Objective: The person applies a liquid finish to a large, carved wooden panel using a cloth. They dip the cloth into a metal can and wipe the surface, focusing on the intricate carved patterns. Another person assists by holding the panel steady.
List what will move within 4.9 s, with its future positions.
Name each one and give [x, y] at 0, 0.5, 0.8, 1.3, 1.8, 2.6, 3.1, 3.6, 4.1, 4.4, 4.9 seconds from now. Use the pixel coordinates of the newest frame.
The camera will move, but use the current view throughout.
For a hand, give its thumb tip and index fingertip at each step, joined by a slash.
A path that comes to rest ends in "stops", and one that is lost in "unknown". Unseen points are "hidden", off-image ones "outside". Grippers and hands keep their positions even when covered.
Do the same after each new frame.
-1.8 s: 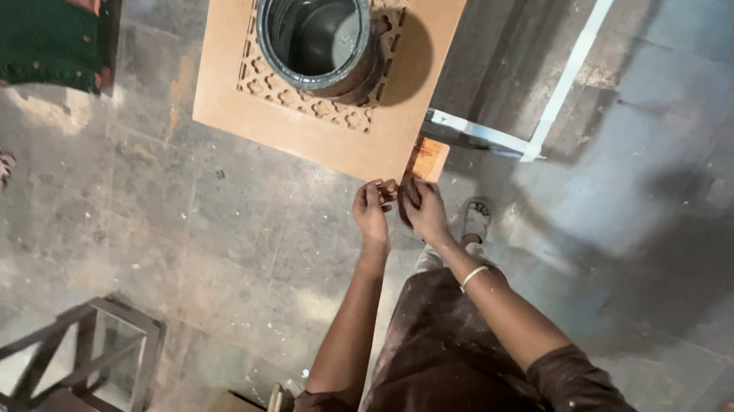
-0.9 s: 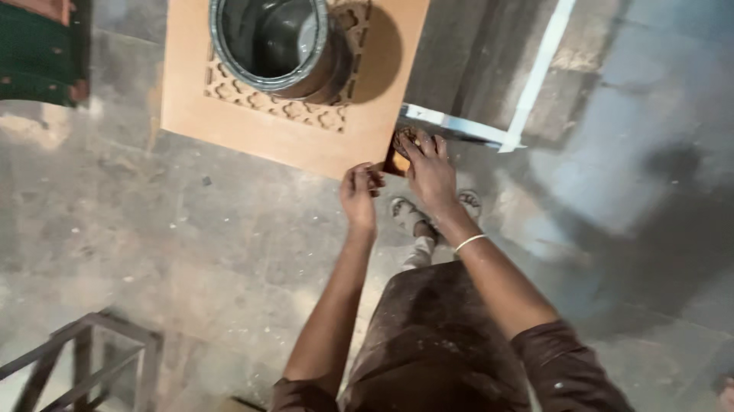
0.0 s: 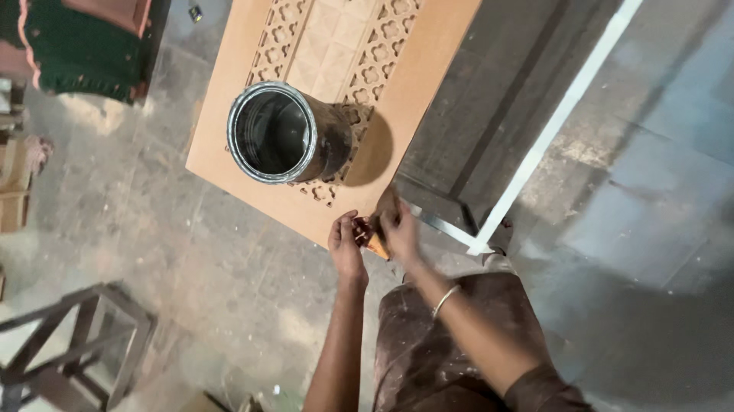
brown striped cloth: [385, 213] [410, 111] [380, 185] [443, 54] [448, 51] outside [429, 46] outside outside outside outside
left hand: [342, 215]/[352, 211] [339, 197]/[349, 192] [344, 185]/[354, 180] [365, 176]/[374, 174] [393, 108]/[403, 107] [407, 37]/[418, 39] outside outside outside outside outside
right hand: [384, 205]/[387, 189] [404, 127]/[416, 106] [380, 179]/[389, 161] [437, 66]/[453, 45] [440, 51]/[457, 30] outside [435, 38]/[435, 27] outside outside outside outside

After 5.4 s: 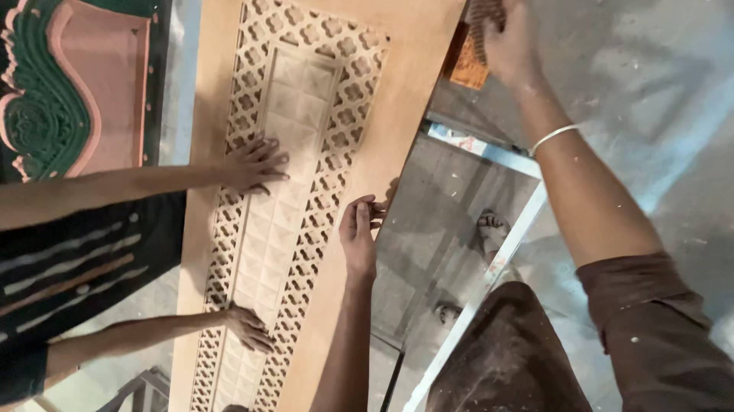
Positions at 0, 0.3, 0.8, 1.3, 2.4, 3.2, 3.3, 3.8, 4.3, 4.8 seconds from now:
brown striped cloth: [485, 17] [429, 110] [370, 193] [331, 300] outside [205, 343] [207, 344] [221, 352] [221, 357] [201, 340]
open metal can with wire handle: outside outside outside outside outside outside outside [196, 364] [216, 341] [235, 307]
left hand: [361, 204]/[373, 198] [358, 227]/[370, 220] [326, 282]/[336, 272] outside/[314, 407] outside outside [207, 411]/[214, 398] [198, 353]/[194, 330] [216, 340]/[202, 314] [224, 310]/[210, 283]
right hand: [481, 16]/outside [427, 119]/[432, 97] [367, 200]/[380, 175] [327, 304]/[337, 282] outside [209, 348]/[212, 334] [223, 331]/[224, 321] [210, 350]/[221, 340] [209, 355]/[211, 335] [198, 352]/[203, 332]

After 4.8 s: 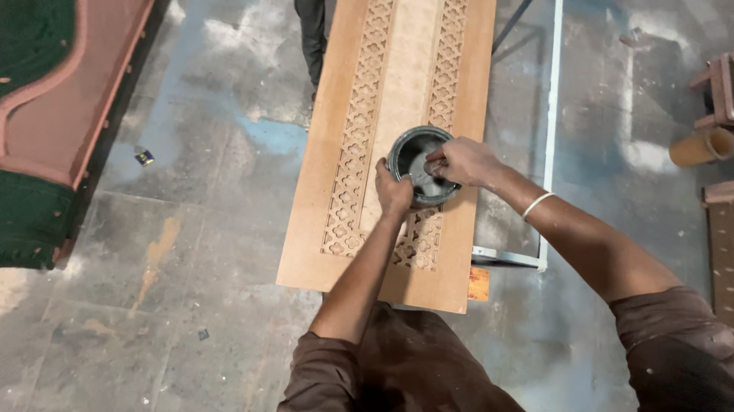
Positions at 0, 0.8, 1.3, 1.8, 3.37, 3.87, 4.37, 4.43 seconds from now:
brown striped cloth: [437, 164] [453, 136] [446, 193] [381, 231] [350, 236] stops
open metal can with wire handle: [424, 167] [436, 125] [372, 167] stops
left hand: [405, 177]/[380, 158] [418, 131]/[394, 109] [352, 155]/[345, 149] [339, 234]/[327, 223] [323, 241]/[308, 239] stops
right hand: [436, 175]/[429, 163] [451, 135]/[449, 133] [452, 180]/[439, 189] [377, 237]/[383, 226] [362, 229]/[347, 235] stops

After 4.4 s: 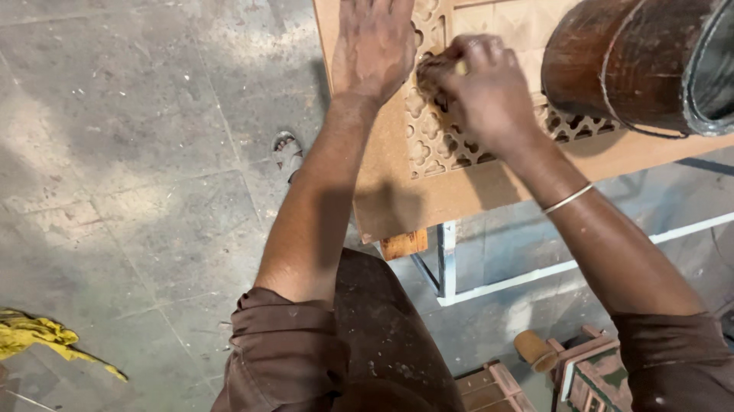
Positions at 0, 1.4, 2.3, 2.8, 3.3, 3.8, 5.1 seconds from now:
brown striped cloth: [438, 76] [418, 49] [430, 46] [451, 52] [456, 36] [421, 57] [417, 85]
left hand: [406, 30]/outside [392, 15]/outside [388, 20]/outside [397, 23]/outside [398, 30]/outside [397, 46]/outside [391, 66]/[385, 11]
right hand: [466, 91]/[435, 66] [445, 73]/[421, 44] [453, 65]/[432, 43] [470, 73]/[439, 41] [482, 66]/[450, 41] [429, 89]/[421, 52] [412, 74]/[428, 48]

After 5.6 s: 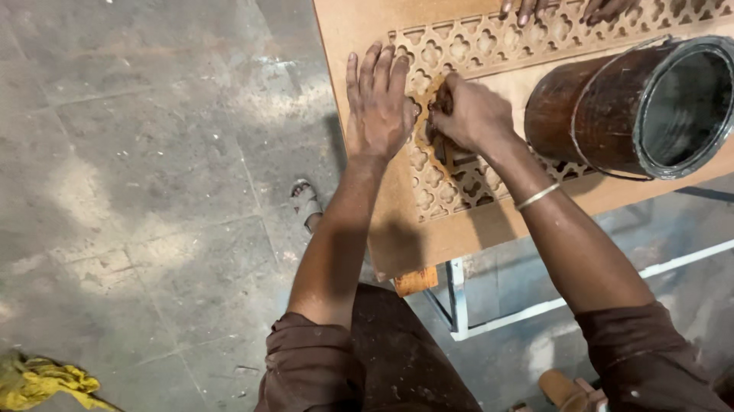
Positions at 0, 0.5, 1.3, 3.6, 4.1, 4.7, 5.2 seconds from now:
brown striped cloth: [442, 105] [458, 99] [427, 123] [424, 130] [426, 126] [423, 123] [435, 106]
left hand: [402, 99]/[402, 57] [407, 99]/[403, 53] [400, 86]/[390, 48] [404, 85]/[394, 65] [402, 87]/[393, 50] stops
right hand: [433, 111]/[451, 84] [450, 92]/[468, 66] [445, 147]/[419, 117] [416, 144]/[424, 133] [417, 142]/[424, 134] [418, 142]/[421, 127] [431, 118]/[438, 87]

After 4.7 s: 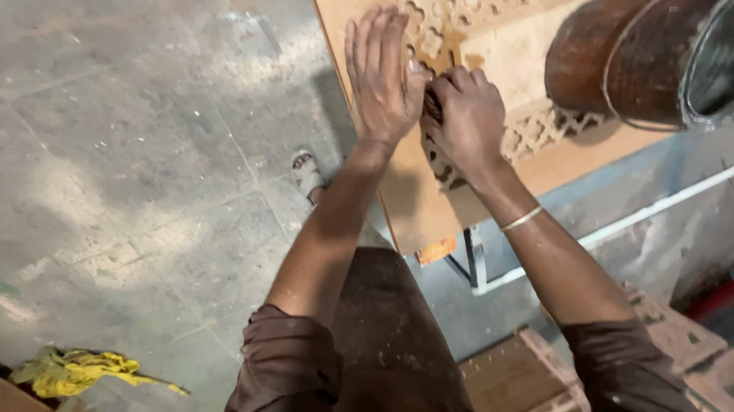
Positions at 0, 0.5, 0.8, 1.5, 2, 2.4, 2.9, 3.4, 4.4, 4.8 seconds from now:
brown striped cloth: [434, 101] [447, 81] [444, 124] [488, 174] [478, 151] [462, 111] [452, 125] [461, 115] [451, 82] [440, 91]
left hand: [416, 63]/[405, 20] [411, 62]/[403, 16] [404, 65]/[398, 13] [405, 69]/[400, 24] [419, 82]/[407, 34] [420, 80]/[407, 35] [421, 80]/[408, 32] [422, 74]/[412, 35] [416, 81]/[405, 31] [415, 77]/[405, 28]
right hand: [430, 123]/[432, 106] [443, 95]/[450, 58] [448, 143]/[436, 106] [503, 167]/[489, 139] [482, 145]/[486, 120] [464, 126]/[457, 103] [460, 120]/[467, 98] [472, 117]/[470, 81] [440, 93]/[443, 77] [444, 97]/[453, 71]

